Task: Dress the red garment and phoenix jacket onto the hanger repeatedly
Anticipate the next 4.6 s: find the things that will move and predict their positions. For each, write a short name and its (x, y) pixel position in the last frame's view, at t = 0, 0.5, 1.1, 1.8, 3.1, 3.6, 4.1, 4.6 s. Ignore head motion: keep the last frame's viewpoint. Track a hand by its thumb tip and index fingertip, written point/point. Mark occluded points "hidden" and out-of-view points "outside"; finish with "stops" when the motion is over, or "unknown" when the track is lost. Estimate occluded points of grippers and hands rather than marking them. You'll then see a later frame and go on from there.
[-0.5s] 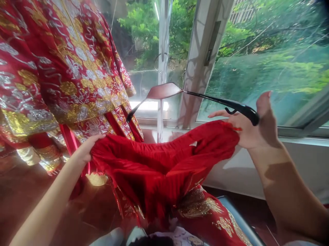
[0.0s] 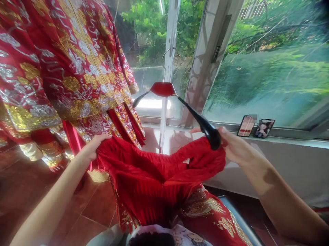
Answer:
red skirt with gold embroidery and drawstring: (162, 181) (153, 187) (160, 182) (157, 147) (175, 147) (174, 153) (181, 142) (168, 151)
black hanger with red-brown top: (163, 90) (163, 93) (159, 90) (166, 90) (163, 88) (171, 91) (169, 84) (166, 88)
left hand: (113, 139)/(113, 139) (116, 140)/(116, 140) (113, 131)/(112, 132) (108, 65)/(97, 76) (211, 96)/(216, 74) (186, 91)/(189, 95) (186, 91)/(184, 91) (177, 90)/(190, 85)
right hand: (222, 128)/(201, 136) (176, 137)/(161, 148) (212, 132)/(213, 146) (221, 117)/(222, 124) (260, 70)/(252, 69) (197, 127)/(195, 125) (229, 54)/(244, 45) (176, 135)/(173, 128)

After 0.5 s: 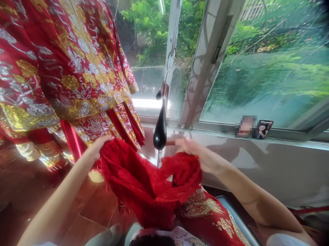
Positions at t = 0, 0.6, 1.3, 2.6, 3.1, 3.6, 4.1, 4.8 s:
red skirt with gold embroidery and drawstring: (153, 188) (160, 183) (157, 147) (175, 147) (174, 153) (181, 142) (168, 151) (167, 148)
black hanger with red-brown top: (164, 92) (160, 89) (166, 89) (164, 87) (173, 91) (171, 84) (168, 87) (168, 88)
left hand: (116, 140)/(115, 140) (112, 131)/(111, 132) (108, 63)/(95, 74) (211, 96)/(217, 73) (187, 91)/(190, 95) (187, 91)/(185, 90) (178, 89)/(191, 85) (132, 103)/(125, 112)
right hand: (177, 138)/(161, 149) (214, 132)/(214, 146) (222, 118)/(223, 125) (262, 70)/(253, 69) (197, 127)/(195, 125) (231, 53)/(247, 44) (177, 135)/(173, 128) (210, 97)/(217, 109)

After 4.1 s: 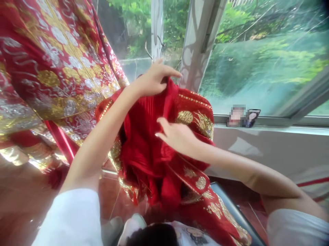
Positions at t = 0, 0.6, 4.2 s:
left hand: (164, 84)/(177, 79) (117, 100)/(112, 109) (115, 92)/(118, 102)
right hand: (165, 131)/(162, 124) (197, 90)/(204, 102) (197, 90)/(196, 96)

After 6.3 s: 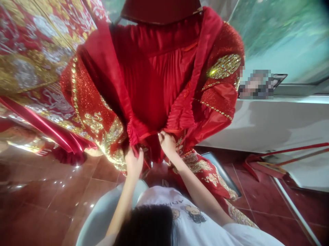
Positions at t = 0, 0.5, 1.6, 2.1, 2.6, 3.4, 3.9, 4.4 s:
red skirt with gold embroidery and drawstring: (154, 109) (157, 120) (158, 120) (164, 118) (160, 118) stops
left hand: (139, 148)/(138, 148) (151, 157)/(154, 156) (154, 138)/(151, 136) unknown
right hand: (159, 134)/(158, 134) (153, 154)/(159, 161) (152, 138)/(151, 146) (154, 129)/(153, 143) (149, 153)/(150, 160) (147, 146)/(143, 149) (148, 149)/(146, 155) (148, 152)/(149, 159)

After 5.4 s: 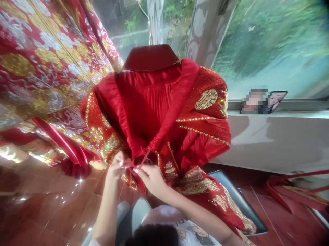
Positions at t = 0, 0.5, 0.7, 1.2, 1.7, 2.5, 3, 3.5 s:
red skirt with gold embroidery and drawstring: (158, 137) (163, 136) (163, 136) (163, 138) (162, 137) (157, 144) (154, 141) (150, 143)
left hand: (123, 161)/(122, 163) (120, 152)/(120, 157) (102, 159)/(107, 171) (141, 157)/(145, 165) (144, 161)/(148, 161) unknown
right hand: (137, 169)/(136, 177) (135, 162)/(135, 170) (137, 161)/(137, 168) (141, 163)/(141, 169) (143, 164)/(144, 171) (224, 108)/(223, 110) (301, 48)/(298, 51) (225, 89)/(224, 91)

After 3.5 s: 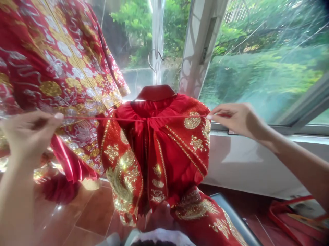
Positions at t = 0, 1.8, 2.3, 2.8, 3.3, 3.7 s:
red skirt with gold embroidery and drawstring: (154, 156) (161, 158) (158, 158) stops
right hand: (209, 117)/(209, 118) (161, 142)/(167, 150) (166, 140)/(165, 146) (153, 141)/(171, 146) (204, 109)/(225, 118) (184, 137)/(195, 137)

